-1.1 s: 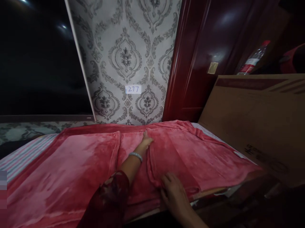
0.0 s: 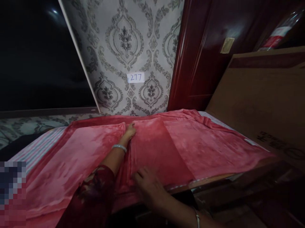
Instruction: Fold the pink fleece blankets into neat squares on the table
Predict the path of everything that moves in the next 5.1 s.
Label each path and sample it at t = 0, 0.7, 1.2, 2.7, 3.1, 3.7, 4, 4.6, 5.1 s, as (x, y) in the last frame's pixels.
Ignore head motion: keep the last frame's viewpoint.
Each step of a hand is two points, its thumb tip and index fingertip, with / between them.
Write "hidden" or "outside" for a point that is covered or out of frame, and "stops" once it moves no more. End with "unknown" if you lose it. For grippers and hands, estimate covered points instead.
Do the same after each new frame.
pink fleece blanket: (107, 160) (111, 155) (111, 154) (118, 163) (119, 163) (118, 161) (104, 164) (111, 161) (113, 164)
left hand: (137, 123)/(136, 124) (135, 127)/(131, 119) (136, 127)/(131, 119) (96, 208)/(101, 189) (116, 194)/(119, 178) (104, 191)/(111, 186) (26, 173)/(36, 173) (85, 192)/(91, 191) (99, 190)/(106, 181)
right hand: (137, 184)/(132, 182) (135, 187)/(131, 183) (159, 172)/(155, 153) (126, 136)/(126, 130) (119, 136)/(121, 129) (116, 127)/(116, 129) (93, 113)/(92, 114) (107, 124)/(109, 125) (113, 123)/(114, 124)

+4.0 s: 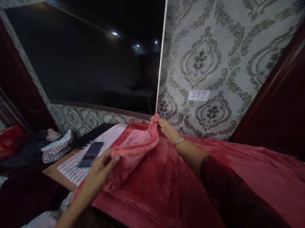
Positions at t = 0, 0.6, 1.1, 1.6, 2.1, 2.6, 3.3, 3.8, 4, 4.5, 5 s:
pink fleece blanket: (160, 174) (161, 172) (160, 175) (163, 174) (170, 169) (169, 170) (165, 174) (164, 175) (165, 172) (166, 164) (166, 166)
left hand: (121, 156)/(121, 156) (140, 191)/(144, 193) (150, 198)/(157, 193) (149, 193)/(156, 188) (152, 206)/(156, 198) unknown
right hand: (153, 119)/(153, 120) (160, 131)/(160, 133) (163, 132)/(163, 133) (163, 145)/(162, 143) (157, 173)/(157, 170) (158, 180)/(159, 178) (159, 184)/(156, 173) (165, 152)/(166, 150) (165, 149)/(165, 147) (165, 148)/(166, 144) (166, 147)/(167, 143)

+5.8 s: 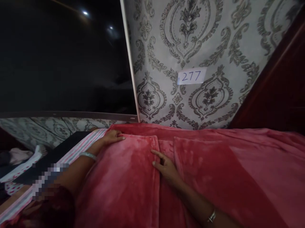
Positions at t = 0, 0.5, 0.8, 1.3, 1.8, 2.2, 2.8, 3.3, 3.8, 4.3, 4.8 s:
pink fleece blanket: (161, 185) (162, 186) (163, 185) (164, 189) (165, 200) (168, 214) (170, 213) (167, 208) (164, 206) (159, 202) (157, 197)
left hand: (124, 136)/(121, 138) (134, 135)/(133, 137) (156, 137)/(152, 140) (156, 138)/(155, 140) (152, 156)/(155, 147) outside outside outside (195, 187)/(186, 169) (179, 156)/(178, 145) (178, 149)/(178, 139)
right hand: (152, 162)/(150, 151) (153, 163)/(149, 151) (152, 164)/(147, 156) (153, 163)/(147, 155) (163, 169)/(157, 158) outside/(209, 216) outside outside/(276, 221) outside/(275, 225) outside/(274, 226) outside/(274, 227)

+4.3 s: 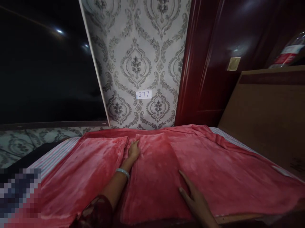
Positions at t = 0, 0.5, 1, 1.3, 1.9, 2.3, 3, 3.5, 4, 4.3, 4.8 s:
left hand: (139, 148)/(140, 141) (139, 144)/(140, 138) (142, 154)/(139, 143) (138, 162)/(138, 149) (141, 138)/(139, 137) (138, 157)/(138, 146) (145, 200)/(150, 183) (49, 195)/(50, 187) (28, 215)/(36, 202) outside/(37, 208) outside/(18, 223)
right hand: (181, 186)/(180, 172) (181, 186)/(180, 173) (182, 186)/(181, 172) (182, 187)/(180, 173) (181, 186)/(180, 173) (182, 187)/(181, 173) (183, 188)/(184, 171) (186, 190)/(186, 176) (127, 208)/(109, 199) (110, 211)/(94, 212) (106, 216)/(102, 220)

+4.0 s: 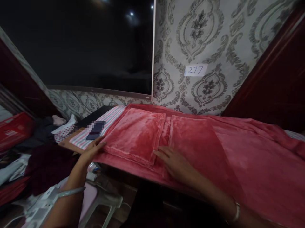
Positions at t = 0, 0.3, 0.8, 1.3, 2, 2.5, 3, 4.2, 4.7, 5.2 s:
pink fleece blanket: (164, 144) (165, 143) (164, 141) (163, 141) (162, 141) (162, 143) (161, 142) (160, 143) (162, 143) (194, 146)
left hand: (106, 142)/(106, 137) (105, 148)/(108, 141) (101, 147)/(101, 144) (100, 144)/(101, 143) (99, 148)/(103, 147) (135, 125)/(134, 117) (138, 116)/(138, 111) (123, 123)/(120, 122) (125, 119)/(128, 117) (219, 118)/(210, 112)
right hand: (167, 164)/(154, 153) (153, 161)/(142, 157) (150, 162)/(147, 163) (149, 161)/(146, 162) (146, 163)/(149, 166) (137, 165)/(132, 150) (141, 138)/(139, 130) (143, 149)/(145, 134) (147, 146)/(148, 132) (232, 134)/(206, 129)

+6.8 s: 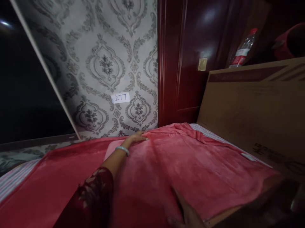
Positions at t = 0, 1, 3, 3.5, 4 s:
pink fleece blanket: (143, 181) (101, 168) (116, 205) (95, 187) (114, 201)
left hand: (148, 138)/(148, 136) (13, 196)/(22, 173) unknown
right hand: (169, 216)/(172, 185) (171, 168)/(158, 154) (172, 208)/(170, 184) (172, 153)/(162, 141) (164, 195)/(163, 178)

